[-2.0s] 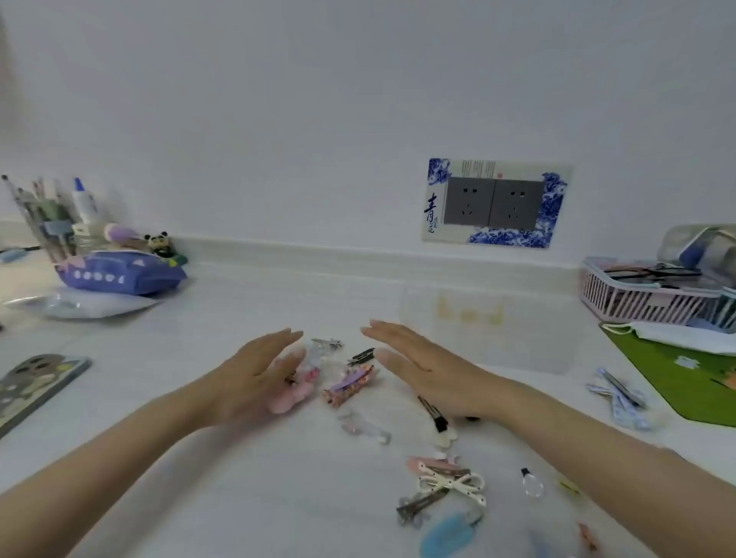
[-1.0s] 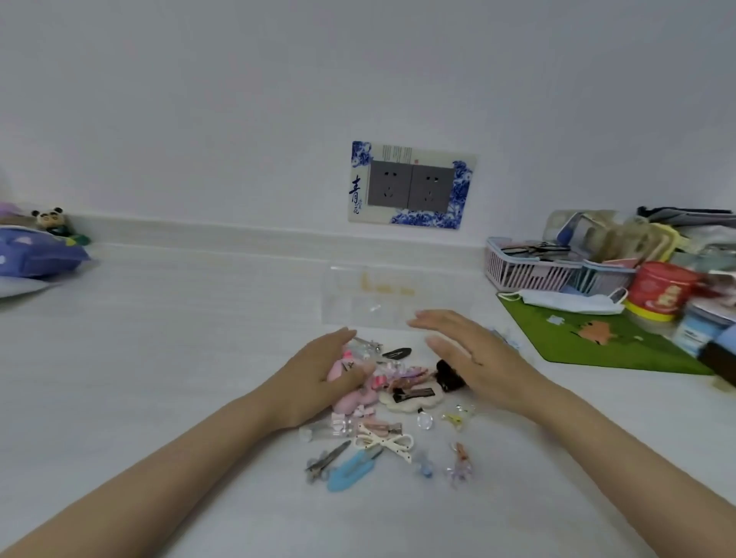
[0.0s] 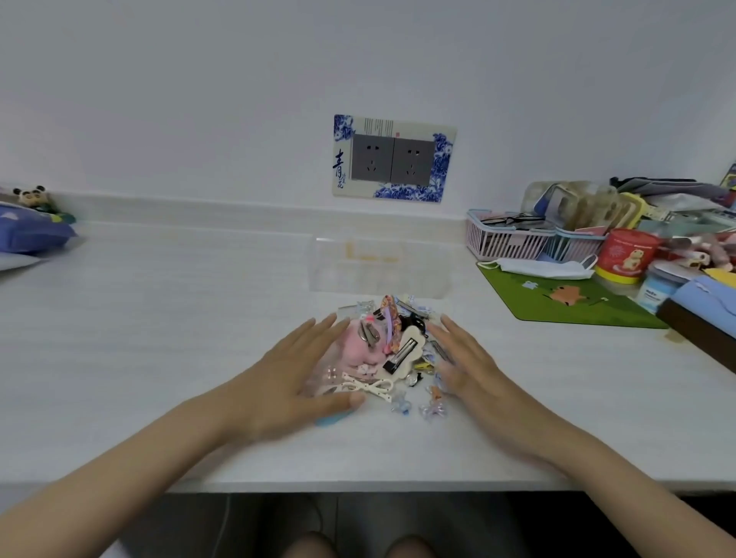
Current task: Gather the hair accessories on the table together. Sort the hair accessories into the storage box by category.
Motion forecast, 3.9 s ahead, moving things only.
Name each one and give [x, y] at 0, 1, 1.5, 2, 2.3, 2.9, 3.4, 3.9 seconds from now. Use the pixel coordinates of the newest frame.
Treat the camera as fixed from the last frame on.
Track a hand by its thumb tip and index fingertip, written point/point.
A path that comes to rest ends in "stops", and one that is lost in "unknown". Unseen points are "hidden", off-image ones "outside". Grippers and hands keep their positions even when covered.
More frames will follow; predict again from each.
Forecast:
orange and purple hair clip: [390, 322] [384, 277] [436, 241] [434, 253] [431, 274] stops
cream wavy hair clip: [403, 354] [403, 354] [403, 354] [403, 354] [403, 354] [399, 355] [417, 271] [434, 258]
blue gingham bow clip: [435, 352] [433, 370] stops
blue oval hair clip: [333, 416] [347, 407] stops
small yellow hair clip: [423, 367] hidden hidden hidden hidden hidden [403, 355] [403, 355]
left hand: [362, 399]/[353, 316] [375, 276]/[373, 272] [406, 236]/[406, 238] [395, 244]/[392, 240] [391, 252]/[390, 241] [392, 275]/[393, 280] [428, 280]/[421, 289] [386, 272]/[384, 255]
right hand: [439, 364]/[423, 318] [389, 251]/[391, 261] [430, 223]/[433, 220] [422, 237]/[429, 240] [438, 231]/[429, 245] [397, 326]/[406, 324] [423, 265]/[429, 253] [433, 250]/[436, 242]

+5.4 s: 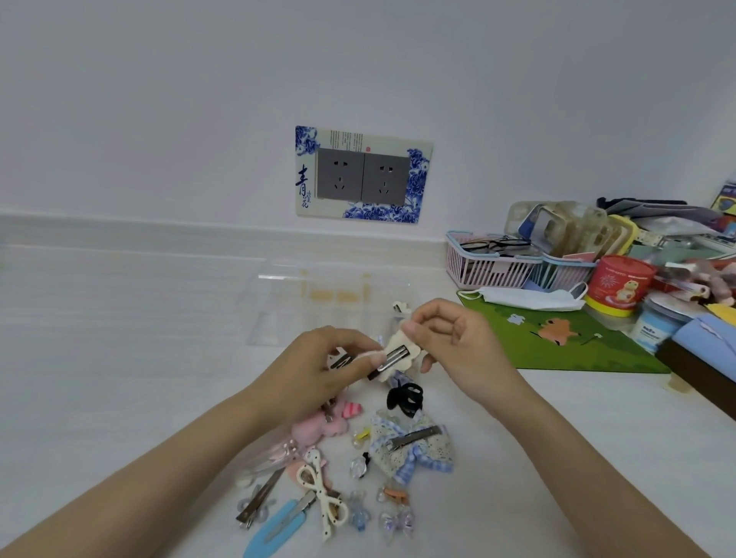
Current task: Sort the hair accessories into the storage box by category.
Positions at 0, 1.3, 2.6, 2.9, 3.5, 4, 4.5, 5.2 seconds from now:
cream wavy hair clip: [393, 359] [400, 319] hidden hidden hidden hidden hidden hidden
blue gingham bow clip: [398, 381] [398, 381] [378, 290] [376, 291] [388, 326] [388, 326] hidden hidden
blue gingham bow clip: [412, 446] [412, 446] [412, 446] [412, 446] [412, 446] [413, 431] [395, 316] [383, 298]
left hand: [386, 357]/[390, 353] [353, 324]/[363, 301] [329, 319]/[348, 307] [330, 320]/[348, 306] [345, 319]/[367, 310] [412, 452]/[406, 417] [382, 322]/[373, 309] [333, 320]/[333, 293]
right hand: [401, 327]/[408, 331] [401, 296]/[393, 311] [372, 285]/[391, 288] [368, 287]/[385, 291] [404, 305]/[395, 314] [414, 441]/[432, 435] [401, 299]/[400, 296] [382, 261]/[379, 281]

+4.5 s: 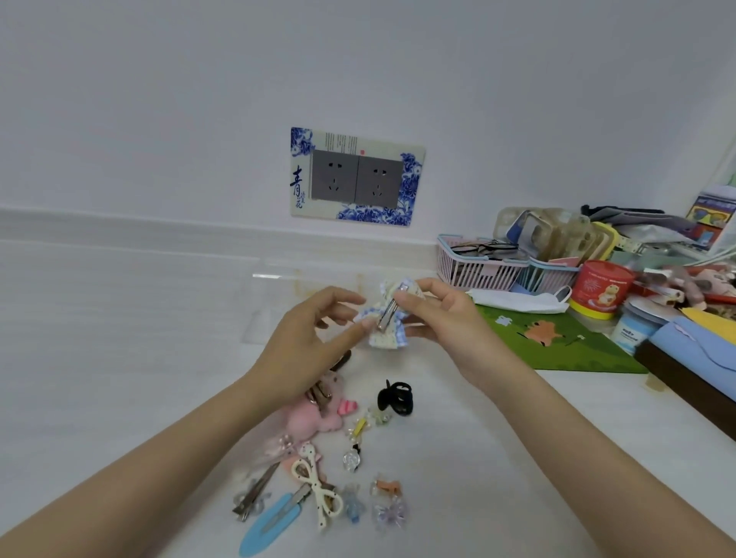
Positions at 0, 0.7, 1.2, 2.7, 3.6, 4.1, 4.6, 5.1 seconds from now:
pink plush hair clip: [315, 412] [315, 412] [315, 412] [315, 412] [309, 400] [297, 340] [267, 266] [261, 276]
blue gingham bow clip: [389, 315] [376, 298] [369, 295] stops
black claw clip: [396, 398] [396, 398] [396, 398] [343, 299] [334, 327] stops
left hand: [377, 320]/[367, 308] [328, 319]/[327, 293] [326, 323]/[332, 304] [302, 320]/[310, 298] [309, 416]/[309, 374] [305, 352]/[307, 352] [238, 268]/[258, 284] [232, 309]/[241, 276]
right hand: [394, 299]/[393, 296] [376, 262]/[372, 281] [383, 302]/[376, 308] [339, 305]/[336, 287] [320, 427]/[307, 377] [310, 345]/[305, 317] [255, 285]/[264, 235] [239, 284]/[260, 247]

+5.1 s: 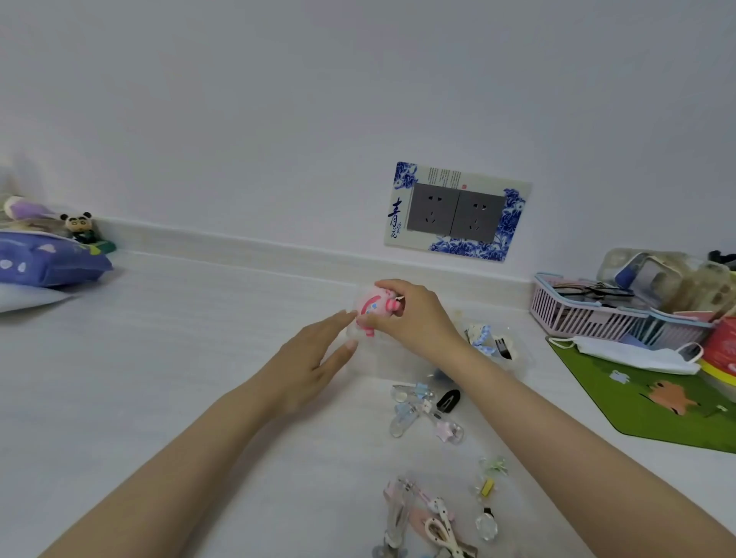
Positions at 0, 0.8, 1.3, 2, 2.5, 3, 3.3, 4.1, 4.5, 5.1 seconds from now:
pink plush hair clip: [375, 308] [367, 322] [376, 336] stops
clear clip with blue ornament: [404, 418] [404, 418] [404, 418] [428, 385] [430, 339] hidden hidden hidden hidden hidden
clear clip with blue ornament: [412, 391] [412, 391] [412, 391] [412, 391] [412, 391] [421, 397] [427, 363] [428, 334] hidden hidden
clear clip with pink star: [446, 430] [446, 430] [446, 430] [446, 430] [446, 430] [446, 430] [446, 430] [446, 430] [447, 435] [444, 369]
left hand: [355, 342]/[357, 307] [365, 362]/[357, 308] [418, 382]/[405, 370] [424, 382]/[427, 395] [404, 370]/[408, 355] [408, 400]/[409, 394] [415, 372]/[417, 367] [432, 401]/[437, 386] [432, 423]/[430, 418] [422, 375]/[421, 373]
right hand: [357, 316]/[373, 279] [364, 337]/[373, 295] [425, 362]/[413, 354] [440, 380]/[436, 363] [425, 317]/[427, 321] [453, 366]/[442, 365] [450, 370]/[446, 353] [424, 318]/[431, 317] [440, 325]/[435, 321] [452, 353]/[448, 346]

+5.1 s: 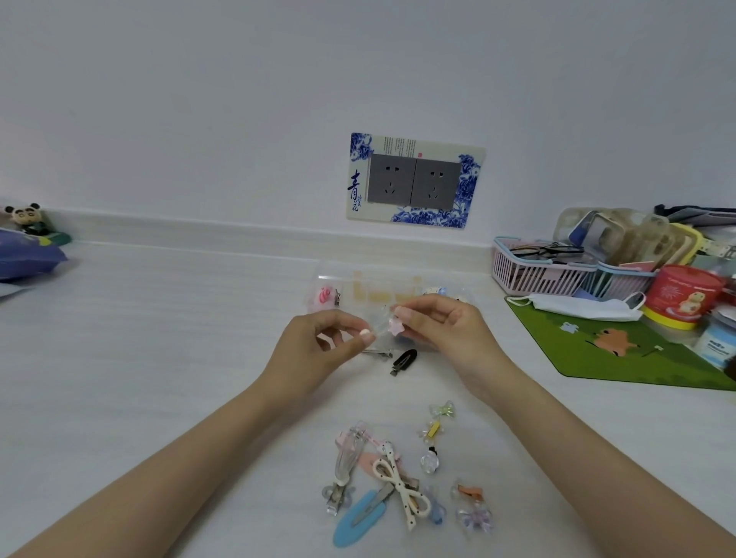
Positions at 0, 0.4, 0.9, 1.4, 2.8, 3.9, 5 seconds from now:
clear clip with pink star: [391, 327] [388, 297] [379, 303] stops
clear clip with pink ornament: [350, 451] [350, 451] [352, 448] [358, 375] hidden hidden hidden
small silver alligator clip: [378, 354] [378, 354] [378, 354] [378, 354] [378, 354] [372, 302] hidden
left hand: [371, 334]/[370, 333] [349, 331]/[349, 329] [364, 463]/[365, 427] [367, 375]/[359, 342] [359, 365]/[366, 336] [351, 319]/[355, 325] [341, 500]/[328, 466]
right hand: [399, 312]/[395, 306] [381, 284]/[382, 283] [395, 331]/[386, 326] [384, 357]/[378, 351] [400, 353]/[392, 346] [380, 287]/[388, 284] [366, 376]/[359, 375]

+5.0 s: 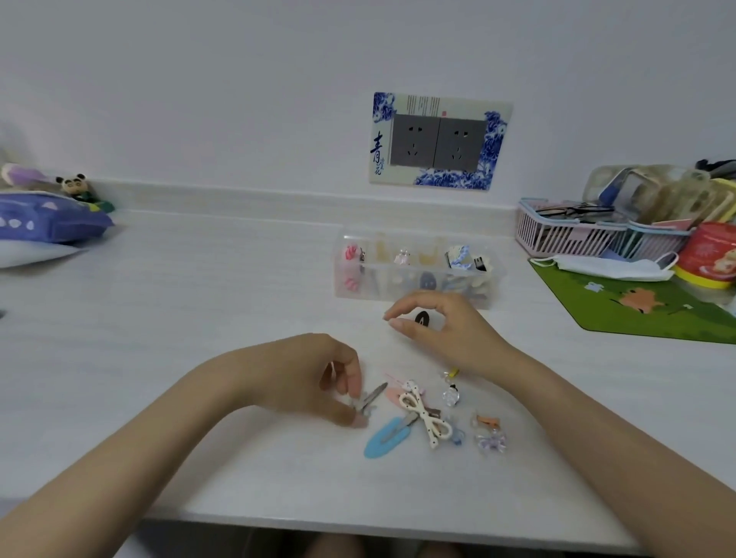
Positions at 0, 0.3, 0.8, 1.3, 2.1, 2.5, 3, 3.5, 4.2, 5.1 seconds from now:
metal clip with flower: [368, 400] [373, 354] [412, 329] [397, 324] [394, 266] [379, 255] hidden hidden hidden hidden
flat black hair clip: [422, 319] [422, 319] [422, 319] [422, 319] [422, 319] [422, 319] [415, 318] [406, 322] [382, 249] [369, 267]
left hand: [370, 422]/[358, 396] [368, 356]/[360, 362] [370, 312]/[376, 314] [385, 335]/[395, 313] [383, 298]/[384, 282] [370, 292]/[375, 275] [396, 333]/[393, 304] [396, 341]/[396, 299] [367, 275]/[361, 241] [364, 295]/[359, 267]
right hand: [391, 321]/[385, 321] [395, 323]/[384, 323] [407, 315]/[412, 312] [395, 329]/[406, 316] [396, 252]/[401, 245] [378, 239]/[374, 241] [411, 312]/[419, 298] [405, 330]/[417, 324] [390, 231]/[394, 230] [414, 293]/[405, 268]

